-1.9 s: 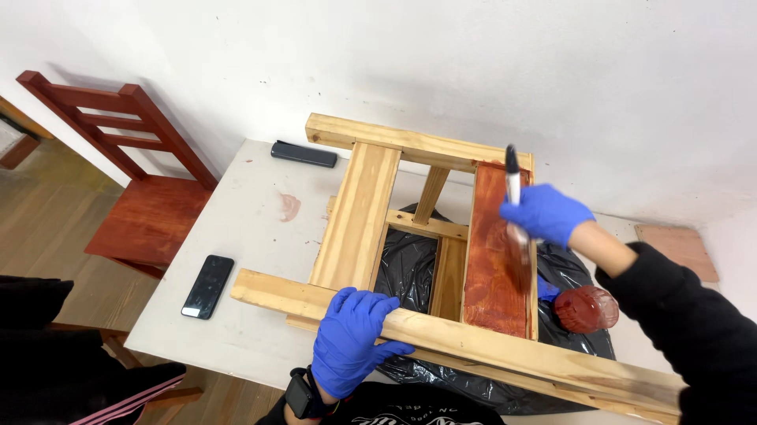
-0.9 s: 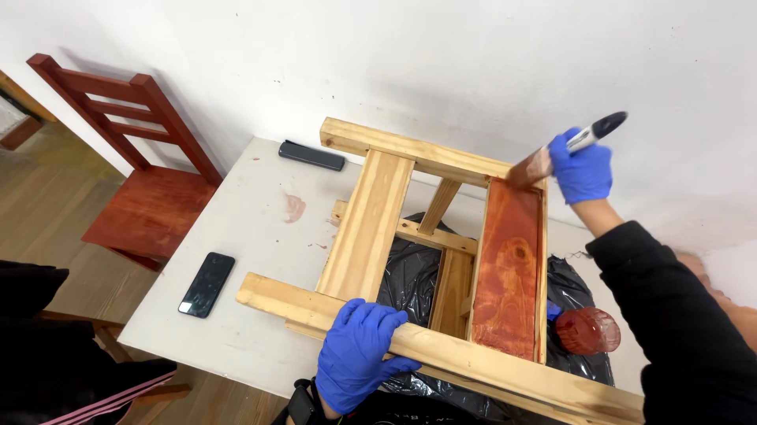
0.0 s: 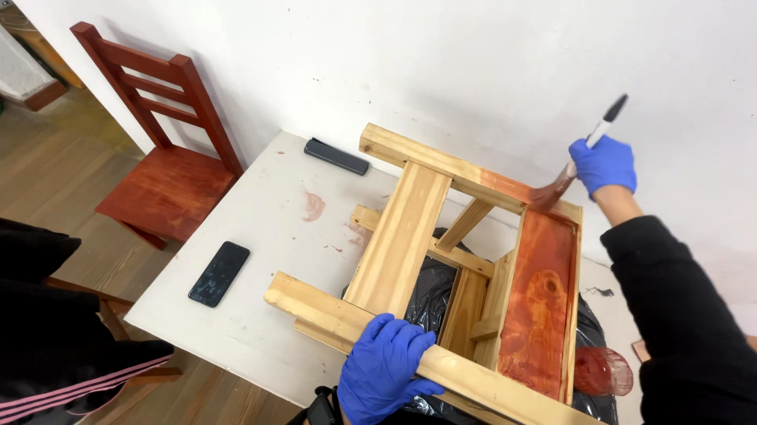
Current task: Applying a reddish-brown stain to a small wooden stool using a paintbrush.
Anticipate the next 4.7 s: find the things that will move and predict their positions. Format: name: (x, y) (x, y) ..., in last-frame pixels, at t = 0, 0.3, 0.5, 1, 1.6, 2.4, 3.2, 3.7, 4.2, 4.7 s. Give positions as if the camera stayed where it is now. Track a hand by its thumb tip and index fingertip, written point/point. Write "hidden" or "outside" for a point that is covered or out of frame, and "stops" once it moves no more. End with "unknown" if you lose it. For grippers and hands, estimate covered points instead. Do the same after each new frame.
paintbrush with white and black handle: (580, 156) (496, 140) (498, 118) (577, 155) (601, 180) (639, 193) (595, 277) (570, 230) (585, 232) (602, 198)
right hand: (581, 141)/(577, 160) (492, 129)/(502, 146) (494, 106)/(489, 126) (567, 143)/(575, 162) (607, 161)/(596, 182) (642, 174)/(635, 195) (575, 265)/(575, 296) (567, 217)/(573, 234) (569, 225)/(570, 244) (608, 187)/(608, 200)

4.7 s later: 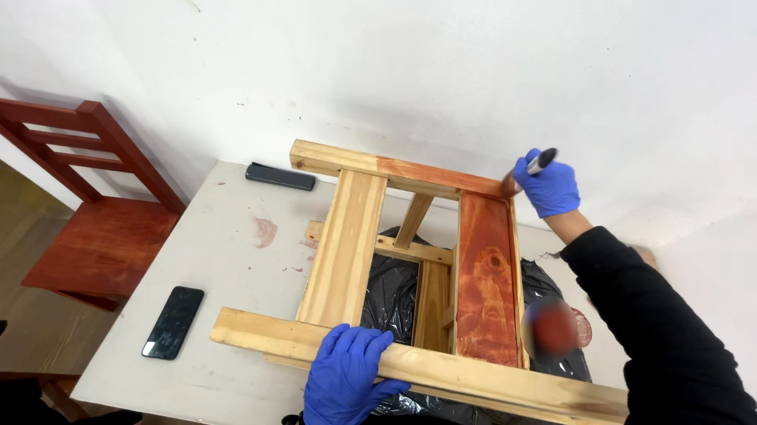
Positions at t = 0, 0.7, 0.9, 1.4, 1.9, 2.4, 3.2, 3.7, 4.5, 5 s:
paintbrush with white and black handle: (525, 174) (533, 181) (527, 196) (509, 162) (508, 166) (532, 171) (525, 176) (527, 161) (481, 172) (484, 173)
right hand: (528, 163)/(530, 174) (520, 178)/(525, 185) (521, 201)/(532, 204) (498, 159)/(516, 178) (500, 154)/(520, 176) (521, 164)/(532, 188) (512, 163)/(528, 182) (501, 158)/(513, 163) (475, 163)/(498, 183) (474, 157)/(495, 183)

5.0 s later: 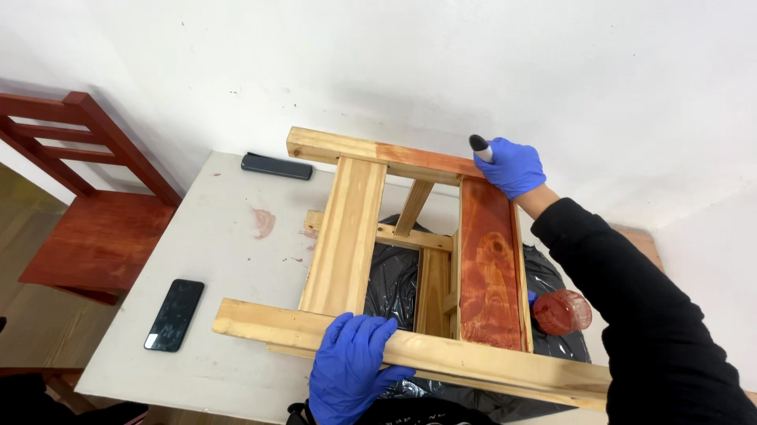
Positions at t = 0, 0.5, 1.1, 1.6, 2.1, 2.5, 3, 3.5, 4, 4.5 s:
paintbrush with white and black handle: (486, 155) (486, 162) (522, 146) (537, 304) (537, 157) (433, 121) (362, 92) (548, 150) (554, 311) (526, 158)
right hand: (476, 139)/(498, 165) (474, 155)/(499, 170) (507, 135)/(518, 157) (518, 289)/(536, 305) (518, 149)/(523, 162) (429, 120)/(433, 130) (353, 81)/(351, 78) (537, 139)/(544, 153) (524, 297)/(538, 309) (497, 148)/(503, 154)

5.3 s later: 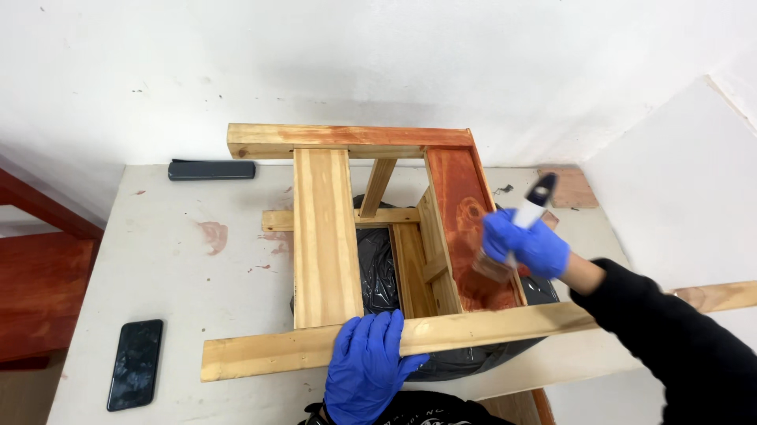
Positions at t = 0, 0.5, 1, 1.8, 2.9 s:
paintbrush with white and black handle: (511, 234) (476, 160) (506, 197) (592, 282) (706, 382)
left hand: (428, 352)/(397, 313) (427, 351)/(395, 315) (429, 352)/(397, 315) (433, 356)/(400, 317) (435, 368)/(408, 327)
right hand: (485, 227)/(503, 249) (452, 156)/(464, 179) (486, 208)/(482, 212) (565, 270)/(560, 275) (733, 361)/(703, 373)

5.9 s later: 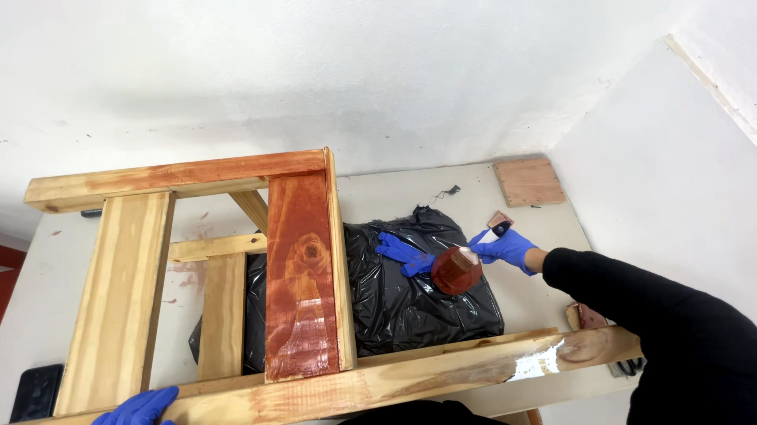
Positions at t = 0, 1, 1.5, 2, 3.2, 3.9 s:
paintbrush with white and black handle: (479, 244) (485, 242) (487, 238) (480, 228) (219, 114) (138, 133)
right hand: (469, 248)/(468, 244) (481, 215)/(491, 225) (482, 209)/(492, 224) (479, 193)/(492, 216) (205, 82)/(224, 113) (122, 103)/(137, 130)

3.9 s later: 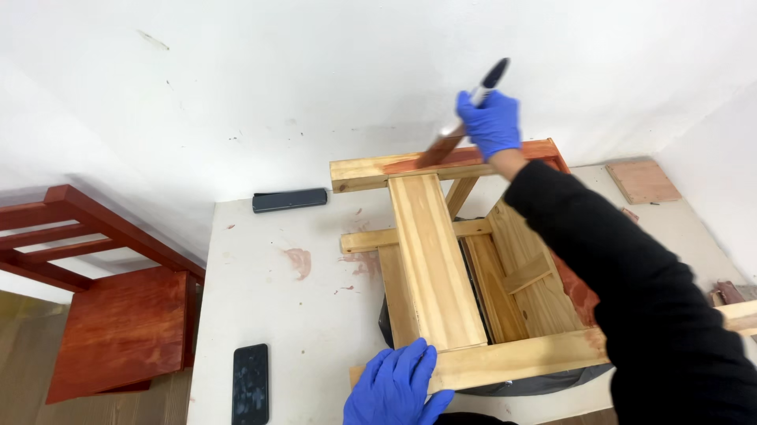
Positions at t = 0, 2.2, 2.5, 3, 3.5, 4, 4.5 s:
paintbrush with white and black handle: (465, 116) (360, 113) (383, 104) (433, 91) (473, 59) (413, 65) (386, 136)
right hand: (461, 91)/(464, 113) (360, 93)/(367, 109) (375, 88)/(387, 111) (437, 63)/(434, 88) (485, 34)/(477, 48) (416, 40)/(425, 55) (391, 109)/(388, 126)

